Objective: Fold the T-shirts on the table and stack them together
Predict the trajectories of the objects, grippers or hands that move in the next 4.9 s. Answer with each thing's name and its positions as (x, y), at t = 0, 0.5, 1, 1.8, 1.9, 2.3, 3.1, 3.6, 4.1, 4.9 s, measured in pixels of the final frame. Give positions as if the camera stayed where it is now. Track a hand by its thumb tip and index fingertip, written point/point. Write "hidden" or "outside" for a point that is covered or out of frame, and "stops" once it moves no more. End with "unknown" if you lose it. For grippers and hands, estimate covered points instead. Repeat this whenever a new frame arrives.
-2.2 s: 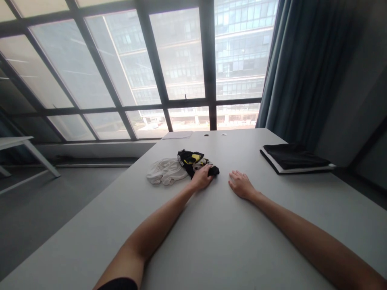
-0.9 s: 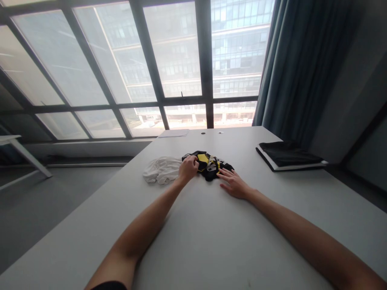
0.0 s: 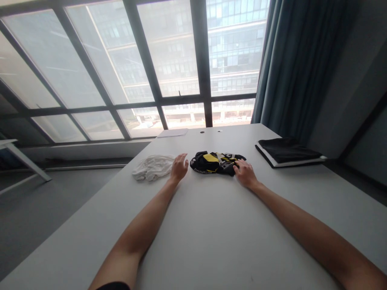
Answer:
black T-shirt with yellow and white print: (216, 164) (219, 163) (218, 165) (213, 168) (213, 168) (214, 168) (213, 169) (214, 169) (221, 167) (231, 168)
left hand: (187, 160)/(189, 154) (202, 167)/(200, 168) (202, 171)/(203, 164) (184, 156)/(187, 159) unknown
right hand: (235, 166)/(234, 162) (232, 173)/(229, 167) (235, 172)/(230, 168) (243, 167)/(240, 166) (241, 166)/(238, 165) (230, 171)/(229, 171) (229, 172)/(232, 171) (231, 170)/(234, 173) (225, 173)/(222, 162) (256, 155)/(251, 154)

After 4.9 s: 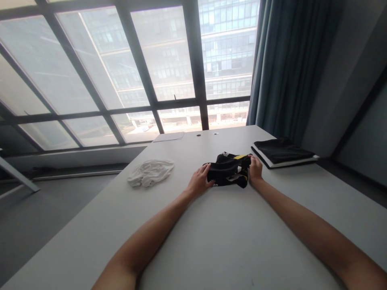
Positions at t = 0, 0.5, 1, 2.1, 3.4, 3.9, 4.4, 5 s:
black T-shirt with yellow and white print: (229, 170) (221, 170) (228, 170) (220, 168) (216, 170) (212, 181) (214, 175) (217, 176)
left hand: (213, 181)/(212, 163) (199, 176)/(204, 169) (214, 183)/(219, 173) (198, 170)/(198, 168) (192, 167)/(195, 164) (204, 174)/(201, 176) (199, 175)/(197, 164) (219, 184)/(216, 176)
right hand: (252, 157)/(248, 156) (237, 166)/(234, 161) (245, 160)/(243, 154) (231, 171)/(229, 169) (234, 173)/(231, 171) (228, 175)/(228, 178) (229, 173)/(228, 176) (232, 173)/(232, 173)

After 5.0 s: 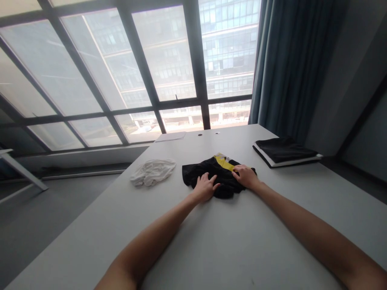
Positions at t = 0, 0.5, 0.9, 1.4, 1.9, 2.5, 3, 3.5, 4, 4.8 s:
black T-shirt with yellow and white print: (218, 176) (217, 175) (217, 175) (215, 171) (213, 168) (212, 168) (213, 167) (213, 166) (211, 166) (214, 191)
left hand: (219, 184)/(217, 175) (202, 167)/(206, 163) (219, 184)/(218, 173) (196, 166)/(199, 162) (203, 174)/(202, 166) (217, 185)/(219, 175) (211, 180)/(215, 173) (201, 172)/(197, 165) (194, 168)/(194, 167) (181, 236)/(181, 236)
right hand: (233, 172)/(232, 172) (231, 168)/(233, 173) (230, 174)/(231, 175) (230, 171)/(226, 172) (238, 165)/(233, 166) (236, 159)/(238, 162) (241, 152)/(241, 153) (231, 162)/(231, 161) (229, 154)/(228, 156) (247, 232)/(250, 237)

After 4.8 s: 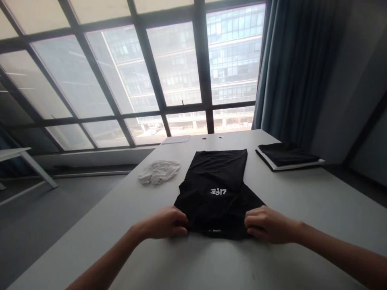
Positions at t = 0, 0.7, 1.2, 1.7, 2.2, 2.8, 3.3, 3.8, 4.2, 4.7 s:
black T-shirt with yellow and white print: (218, 190) (219, 191) (220, 190) (220, 190) (220, 191) (220, 192) (221, 195) (219, 195) (211, 199) (212, 201)
left hand: (186, 230)/(187, 231) (210, 189)/(211, 180) (209, 188)/(210, 180) (198, 188)/(200, 180) (183, 191)/(189, 180) (195, 195)/(198, 185) (194, 197)/(196, 187) (206, 173)/(205, 167) (193, 178)/(192, 172) (202, 171)/(201, 166)
right hand: (249, 230)/(252, 234) (243, 198)/(243, 195) (290, 187)/(290, 191) (273, 185)/(268, 187) (265, 193)/(260, 187) (265, 193)/(262, 185) (276, 205)/(276, 196) (238, 178)/(238, 170) (220, 185)/(219, 177) (231, 159)/(232, 155)

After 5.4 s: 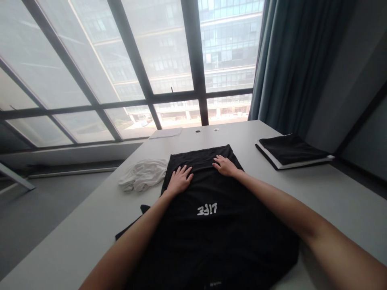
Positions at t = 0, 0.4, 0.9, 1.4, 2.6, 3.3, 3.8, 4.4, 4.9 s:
black T-shirt with yellow and white print: (207, 208) (207, 207) (209, 209) (212, 196) (212, 199) (215, 216) (215, 217) (213, 205) (212, 210)
right hand: (214, 163)/(214, 158) (215, 164)/(218, 158) (224, 155)/(226, 150) (224, 156)/(226, 151) (233, 206)/(224, 191) outside/(231, 277) outside/(236, 274) (251, 231)/(244, 207) (253, 236)/(242, 211)

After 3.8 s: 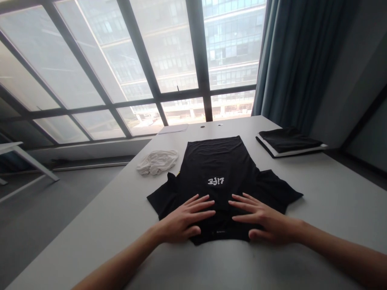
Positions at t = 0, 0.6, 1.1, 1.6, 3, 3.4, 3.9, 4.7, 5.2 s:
black T-shirt with yellow and white print: (216, 180) (216, 181) (215, 182) (215, 183) (215, 183) (215, 183) (218, 187) (218, 190) (218, 193)
left hand: (204, 234)/(217, 213) (179, 188)/(180, 178) (191, 202)/(197, 186) (198, 218)/(206, 199) (199, 215)/(207, 197) (201, 225)/(208, 202) (219, 160)/(220, 154) (199, 143)/(202, 143) (189, 141)/(192, 140)
right hand: (249, 241)/(232, 224) (247, 203)/(242, 186) (248, 205)/(240, 187) (249, 202)/(238, 190) (245, 211)/(235, 193) (247, 220)/(236, 201) (218, 159)/(217, 154) (228, 143)/(227, 143) (244, 133)/(239, 134)

